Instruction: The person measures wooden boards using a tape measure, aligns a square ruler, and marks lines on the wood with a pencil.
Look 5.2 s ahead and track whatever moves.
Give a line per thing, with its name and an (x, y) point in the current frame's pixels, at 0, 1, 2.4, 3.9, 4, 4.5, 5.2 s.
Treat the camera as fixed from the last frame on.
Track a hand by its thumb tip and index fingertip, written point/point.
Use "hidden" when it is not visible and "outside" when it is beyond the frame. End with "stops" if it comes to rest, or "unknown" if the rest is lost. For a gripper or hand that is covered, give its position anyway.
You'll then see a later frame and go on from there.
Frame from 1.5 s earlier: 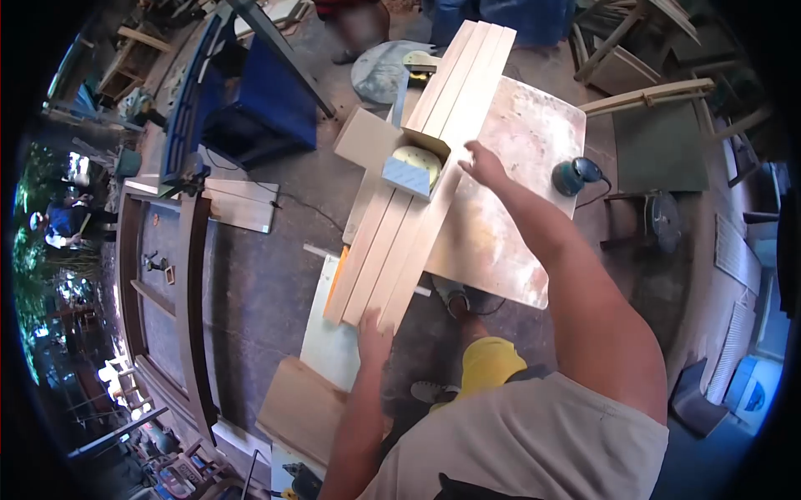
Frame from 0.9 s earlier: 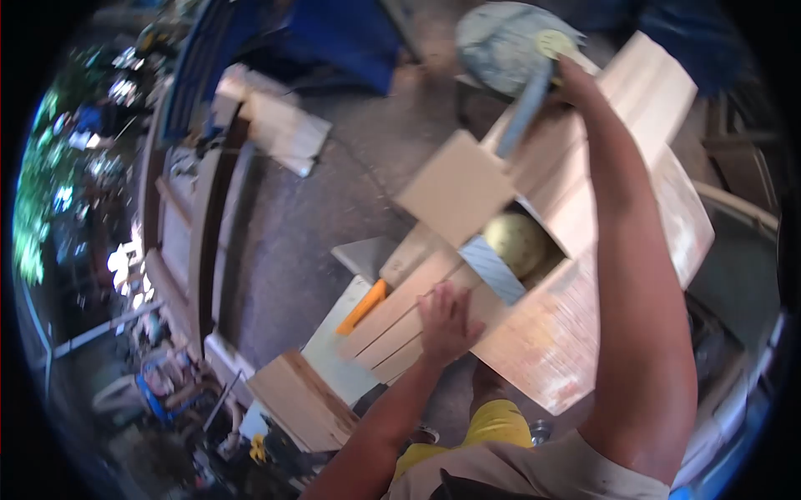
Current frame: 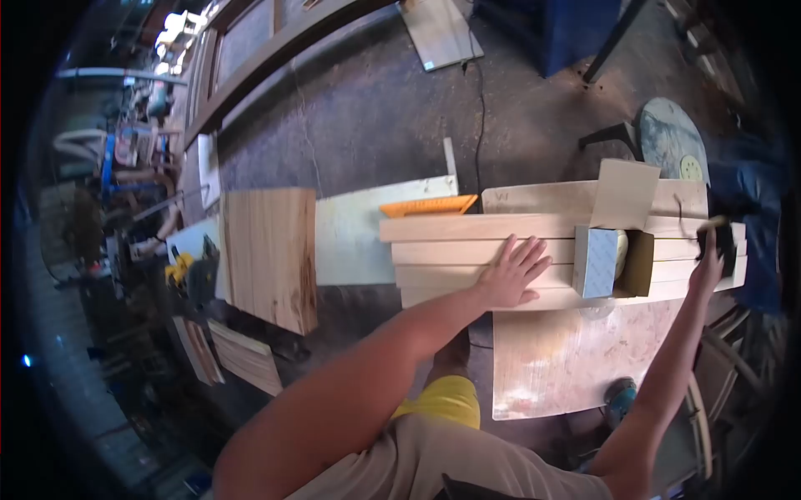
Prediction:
yellow and black tape measure: (718, 240) (265, 350) (243, 292) (258, 431) (263, 435) (278, 443) (272, 416)
steel try square with black handle: (711, 225) (272, 353) (241, 279) (238, 266) stops
left hand: (539, 295)/(548, 258) (299, 427)/(299, 421) (289, 412)/(291, 407) (268, 422)/(271, 415) (272, 428)/(276, 422) (282, 435)/(289, 430) (288, 424)/(290, 415)
right hand: (710, 232)/(715, 230) (277, 351)/(279, 333) (241, 275)/(242, 261) (261, 433)/(256, 422) (267, 435)/(263, 426) (280, 431)/(284, 430) (269, 395)/(272, 391)

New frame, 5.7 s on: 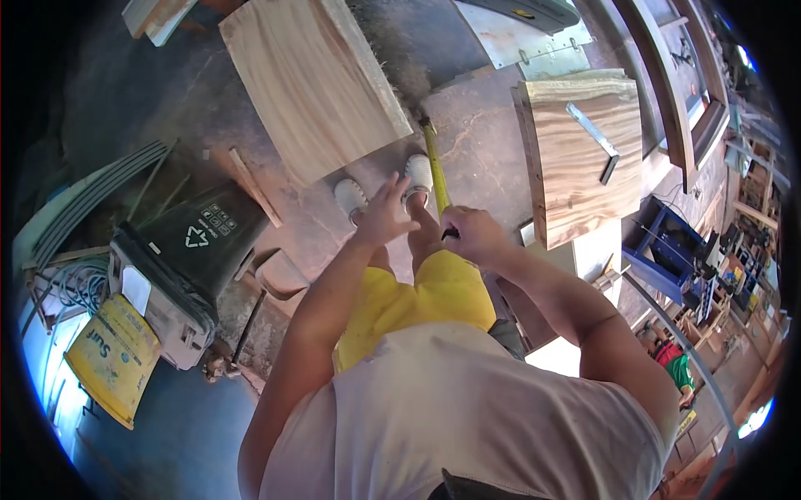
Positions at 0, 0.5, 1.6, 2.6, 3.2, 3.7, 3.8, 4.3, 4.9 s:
yellow and black tape measure: (425, 122) (420, 121) hidden (373, 236) (297, 223) (283, 207) stops
left hand: (417, 228)/(408, 180) (394, 247)/(381, 210) (406, 218)/(395, 200) (381, 234)/(377, 216) (318, 212)/(318, 207) (295, 194)/(297, 192) stops
right hand: (450, 238)/(450, 227) (469, 137)/(464, 130) (400, 123)/(398, 116) (374, 223)/(371, 221) (421, 150)/(421, 149) (411, 131)/(411, 130) stops

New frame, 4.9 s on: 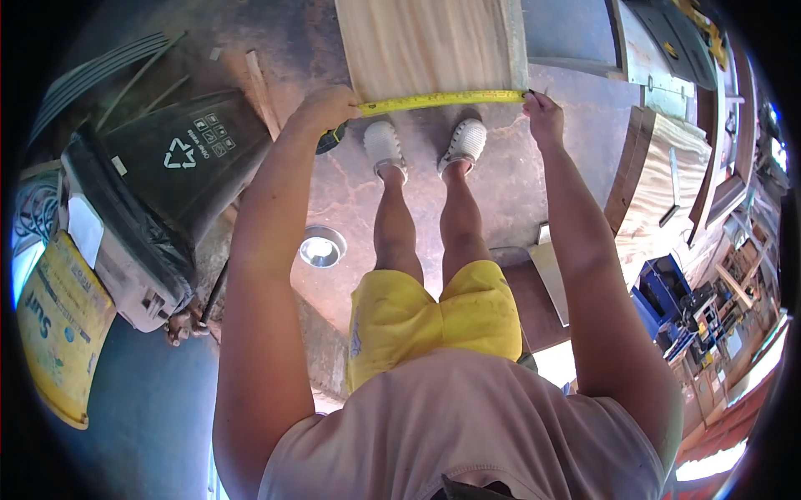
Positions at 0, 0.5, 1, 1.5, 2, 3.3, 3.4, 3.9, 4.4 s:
yellow and black tape measure: (329, 137) (330, 142) (331, 145) (333, 145) (332, 145) (338, 137) (333, 135) (311, 126) (316, 127)
pencil: (546, 94) (541, 97) (542, 94) (542, 93) hidden (417, 120) (425, 122) (460, 155) (445, 168)
left hand: (358, 114)/(350, 114) (359, 113)/(357, 111) (359, 114)/(354, 112) (359, 115)/(354, 111) (359, 114)/(354, 111) (362, 113)/(365, 109) (361, 113)/(361, 110) (342, 90)/(344, 77) (354, 100)/(354, 85)
right hand: (527, 95)/(525, 93) (528, 102)/(524, 100) (527, 99)/(524, 102) (526, 99)/(524, 103) (528, 101)/(531, 99) (390, 126)/(386, 119) (398, 126)/(396, 121) (438, 159)/(436, 156) (429, 172)/(428, 170)

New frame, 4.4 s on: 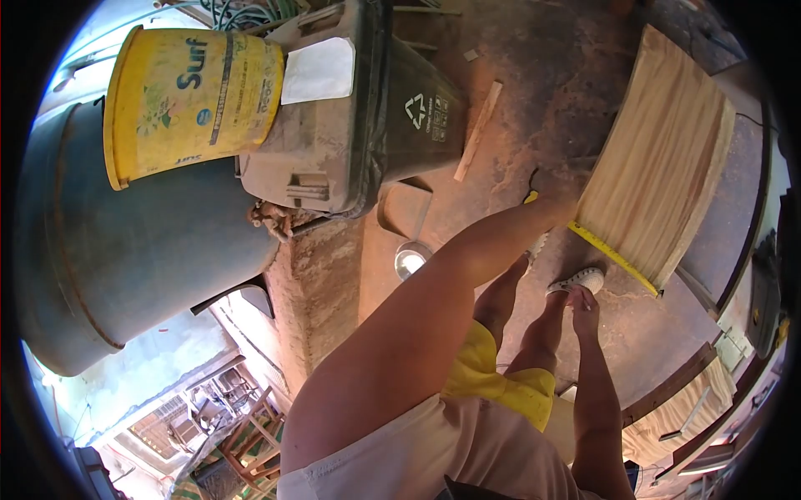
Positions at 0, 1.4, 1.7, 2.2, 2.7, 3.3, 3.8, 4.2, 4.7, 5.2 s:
yellow and black tape measure: (532, 199) (554, 344) (558, 343) (560, 343) (559, 296) (497, 285) (519, 244) (516, 224) (541, 217) (537, 221)
left hand: (571, 207)/(577, 197) (615, 237)/(606, 236) (601, 270)/(592, 269) (601, 274)/(593, 275) (584, 268)/(581, 278) (531, 277)/(520, 280) (528, 234)/(516, 232) (533, 219)/(522, 217) (569, 215)/(565, 212) (567, 219)/(563, 217)
right hand: (573, 294)/(571, 292) (563, 332)/(560, 317) (564, 334)/(564, 320) (565, 334)/(567, 320) (573, 286)/(578, 276) (723, 324)/(719, 308) (708, 309)/(706, 308) (684, 301)/(686, 298) (657, 291)/(658, 293) (655, 286)/(654, 293)

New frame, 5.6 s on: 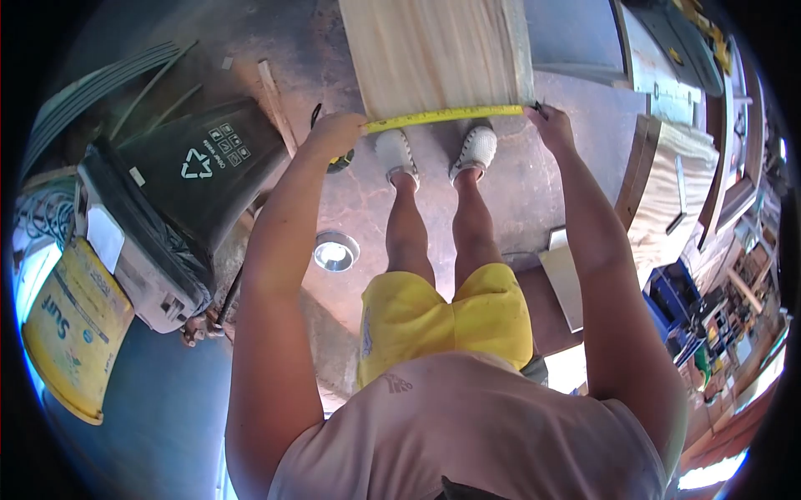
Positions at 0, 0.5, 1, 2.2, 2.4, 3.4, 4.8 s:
yellow and black tape measure: (339, 159) (348, 152) (324, 141) (340, 161) stops
pencil: hidden hidden hidden hidden hidden (543, 135) (404, 133)
right hand: (524, 108)/(533, 114) (526, 109)/(533, 121) (528, 109)/(535, 121) (533, 113)/(531, 115) (541, 111)/(536, 113) (536, 135)/(540, 130) (390, 139)/(392, 133)

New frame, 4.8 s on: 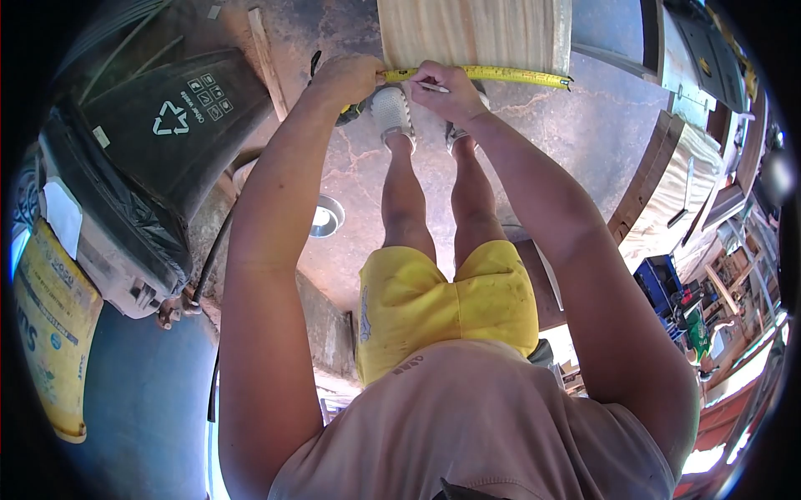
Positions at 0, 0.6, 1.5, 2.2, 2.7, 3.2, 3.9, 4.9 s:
pencil: (431, 86) (504, 79) (583, 83) (583, 81) (538, 84) (467, 95) (434, 89) (430, 89)
right hand: (414, 91)/(416, 84) (536, 93)/(538, 90) (566, 80)/(564, 84) (565, 81)/(563, 85) (566, 111)/(568, 89) (442, 94)/(428, 84) (416, 91)/(416, 84) (413, 92)/(414, 86)

